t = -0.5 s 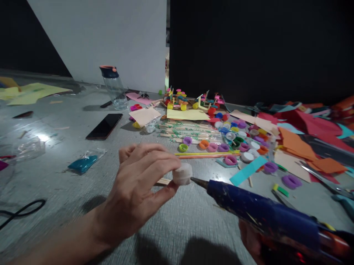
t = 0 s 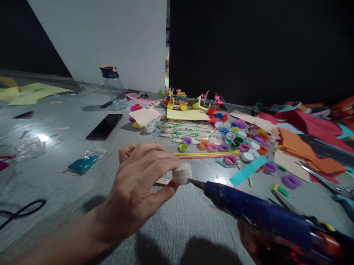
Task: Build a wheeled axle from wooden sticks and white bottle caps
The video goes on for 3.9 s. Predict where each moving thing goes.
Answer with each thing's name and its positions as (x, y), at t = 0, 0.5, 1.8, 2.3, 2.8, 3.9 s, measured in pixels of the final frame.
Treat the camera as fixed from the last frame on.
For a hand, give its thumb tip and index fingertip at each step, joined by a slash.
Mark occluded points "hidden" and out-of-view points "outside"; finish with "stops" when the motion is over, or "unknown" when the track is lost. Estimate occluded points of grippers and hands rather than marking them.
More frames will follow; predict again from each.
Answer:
blue hot glue gun: hidden (264, 208) (270, 217) (222, 191) (221, 197) (242, 205)
white bottle cap wheel: (182, 173) (186, 172) (207, 205) stops
clear glue stick: hidden outside outside outside hidden (353, 253)
left hand: (176, 174)/(181, 169) (174, 174)/(182, 166) outside/(273, 254) (254, 255)/(238, 230) (250, 260)/(242, 236) (267, 262)/(260, 235)

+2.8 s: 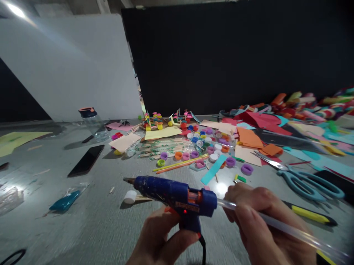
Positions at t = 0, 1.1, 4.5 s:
blue hot glue gun: (177, 197) (186, 198) hidden
white bottle cap wheel: (168, 207) (168, 207) (135, 186)
clear glue stick: (279, 226) (248, 209) hidden
left hand: (193, 236)/(193, 222) (202, 233)/(205, 217) (142, 188)/(143, 183)
right hand: (238, 201)/(241, 228) (188, 220)/(187, 217) unknown

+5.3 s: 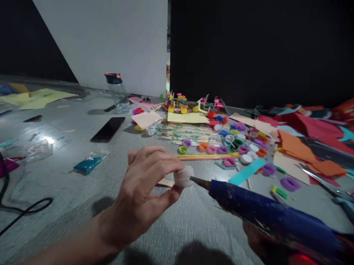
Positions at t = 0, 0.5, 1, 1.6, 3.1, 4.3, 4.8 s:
blue hot glue gun: hidden (258, 196) (186, 157) (140, 152) stops
wooden stick bundle with white cap wheel: (163, 183) (163, 183) (163, 183) (163, 183) (165, 182) (167, 192) (171, 192)
white bottle cap wheel: (184, 176) (171, 164) (83, 131) (83, 148) (207, 185) (190, 197) (189, 199)
left hand: (179, 177)/(185, 172) (172, 171)/(168, 156) (91, 142)/(79, 124) (86, 153)/(83, 141) (167, 192)/(170, 183) (171, 191)/(170, 191) (170, 191)/(173, 192)

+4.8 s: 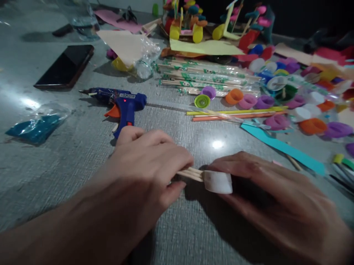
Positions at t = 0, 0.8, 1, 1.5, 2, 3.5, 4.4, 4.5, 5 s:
wooden stick bundle with white cap wheel: (185, 173) (191, 176) (191, 177) (189, 177) (176, 174) (186, 173) (186, 173) (187, 173) (203, 158)
white bottle cap wheel: (218, 182) (221, 177) (221, 177) (217, 181) (215, 179) (222, 176) (223, 178) (223, 178) (236, 161)
left hand: (183, 170)/(189, 172) (185, 170)/(186, 182) (188, 170)/(186, 182) (188, 170)/(185, 182) (156, 168)/(164, 155) (171, 173)/(178, 170) (166, 168)/(170, 167) (168, 169)/(171, 168) (183, 158)/(185, 156)
right hand: (220, 190)/(213, 184) (225, 185)/(218, 170) (226, 186)/(221, 173) (221, 188)/(217, 180) (219, 183)/(216, 178) (223, 182)/(222, 177) (226, 183)/(225, 180) (227, 183)/(225, 180) (237, 165)/(239, 164)

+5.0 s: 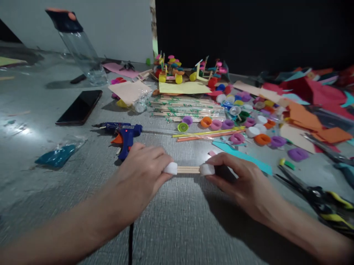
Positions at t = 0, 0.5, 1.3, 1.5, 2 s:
wooden stick bundle with white cap wheel: (184, 169) (188, 163) (191, 161) stops
white bottle cap wheel: (207, 169) (211, 164) (215, 162) stops
left hand: (171, 170)/(173, 169) (178, 166)/(177, 165) (179, 165)/(182, 153) (178, 163)/(181, 157) (179, 162)/(180, 159)
right hand: (208, 172)/(209, 171) (212, 167)/(213, 164) (217, 167)/(214, 155) (217, 166)/(215, 160) (217, 165)/(215, 161)

